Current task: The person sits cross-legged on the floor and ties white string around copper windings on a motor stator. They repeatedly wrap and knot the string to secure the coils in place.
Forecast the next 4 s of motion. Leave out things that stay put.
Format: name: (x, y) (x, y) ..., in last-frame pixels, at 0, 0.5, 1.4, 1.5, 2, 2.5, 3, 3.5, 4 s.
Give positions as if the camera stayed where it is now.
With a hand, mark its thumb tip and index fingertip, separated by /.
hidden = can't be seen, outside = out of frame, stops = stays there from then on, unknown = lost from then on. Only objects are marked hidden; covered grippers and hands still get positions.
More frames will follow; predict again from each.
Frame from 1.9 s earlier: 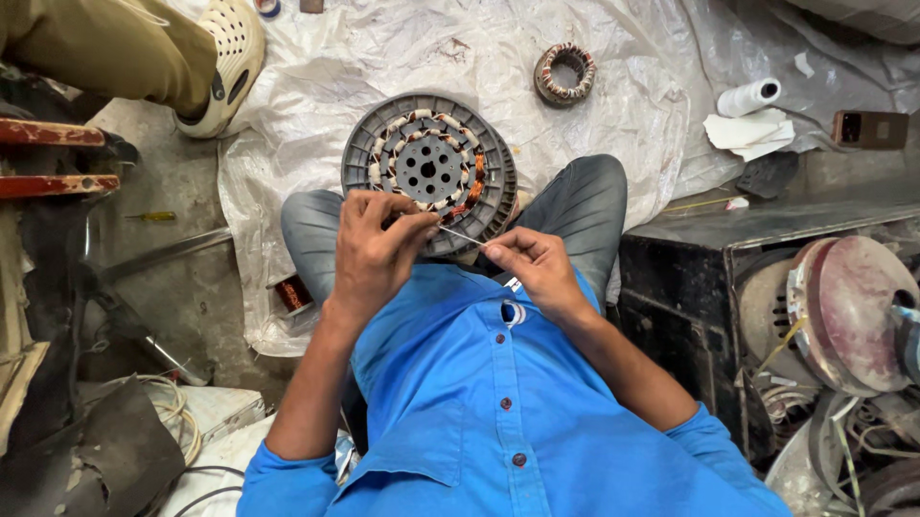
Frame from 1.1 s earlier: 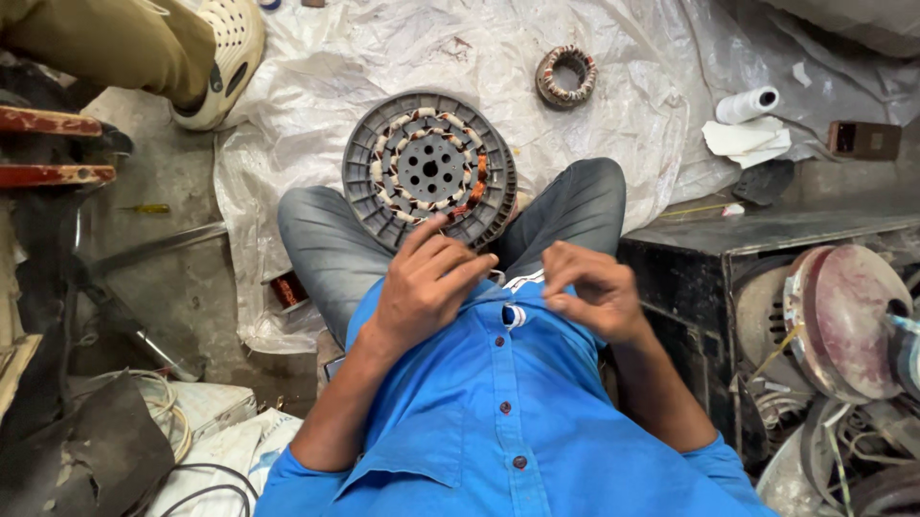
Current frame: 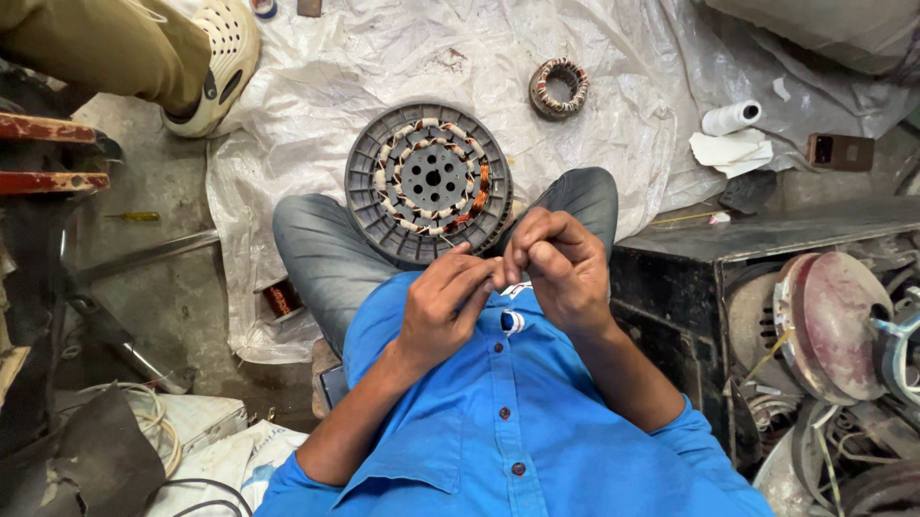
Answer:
white string: (450, 243) (465, 254) (467, 249) (465, 249) (451, 241) (438, 238) (439, 234) stops
left hand: (493, 281)/(495, 262) (473, 293)/(481, 273) (420, 315)/(419, 318) (421, 321)/(420, 317) (427, 252)/(420, 245) (431, 253)/(425, 245) (436, 249)/(424, 239) (438, 248)/(426, 225) (436, 249)/(425, 228)
right hand: (539, 252)/(527, 247) (479, 297)/(481, 290) (473, 311)/(468, 291) (472, 306)/(467, 287) (459, 221)/(458, 216) (454, 216)/(452, 211) (449, 214)/(450, 203) (449, 228)/(450, 221) (447, 213)/(450, 204)

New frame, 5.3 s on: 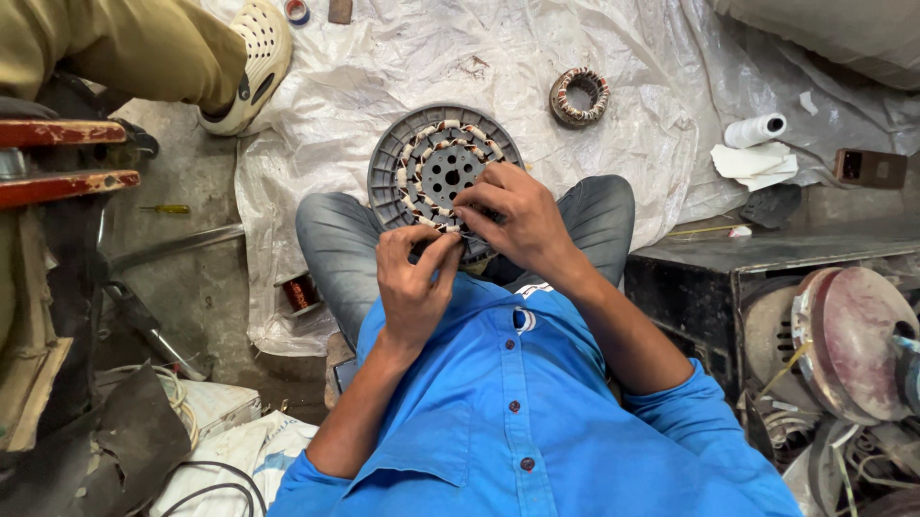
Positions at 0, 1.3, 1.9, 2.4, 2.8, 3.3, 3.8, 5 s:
left hand: (456, 245)/(454, 232) (503, 342)/(501, 333) (431, 284)/(427, 273) (453, 243)/(449, 239) (450, 245)/(453, 223) (455, 242)/(452, 232) (461, 239)/(460, 221) (457, 237)/(452, 223)
right hand: (460, 213)/(461, 199) (483, 229)/(481, 203) (477, 230)/(478, 207) (476, 235)/(474, 212) (479, 235)/(480, 213) (478, 235)/(483, 213) (478, 242)/(474, 217) (604, 143)/(599, 139)

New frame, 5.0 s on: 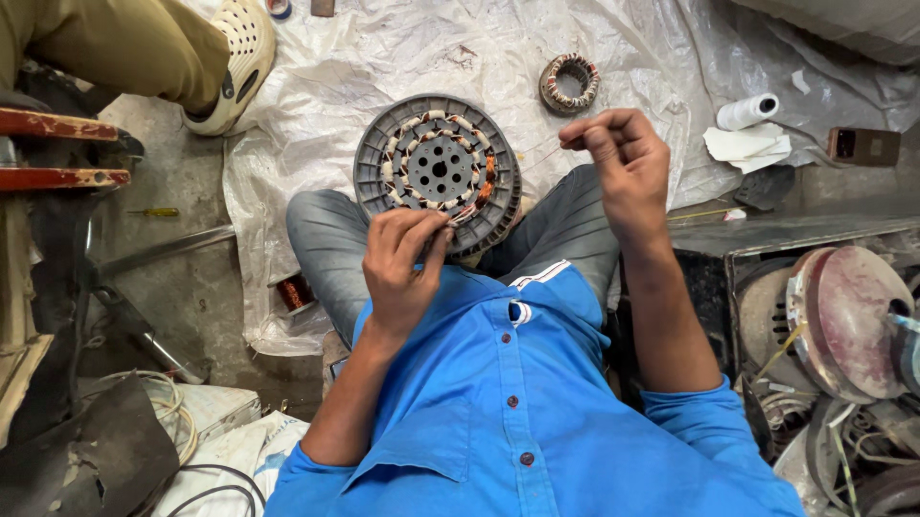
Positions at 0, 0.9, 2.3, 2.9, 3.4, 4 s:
white string: (461, 215) (458, 219) (461, 209) (466, 239) (453, 289) hidden
left hand: (448, 228)/(442, 213) (443, 230)/(449, 208) (447, 233)/(451, 212) (441, 235)/(450, 220) (423, 287)/(424, 266) (358, 323)/(386, 300)
right hand: (595, 126)/(589, 122) (453, 235)/(466, 211) (471, 207)/(481, 203) (483, 262)/(488, 252) (473, 309)/(479, 302) (607, 286)/(607, 270)

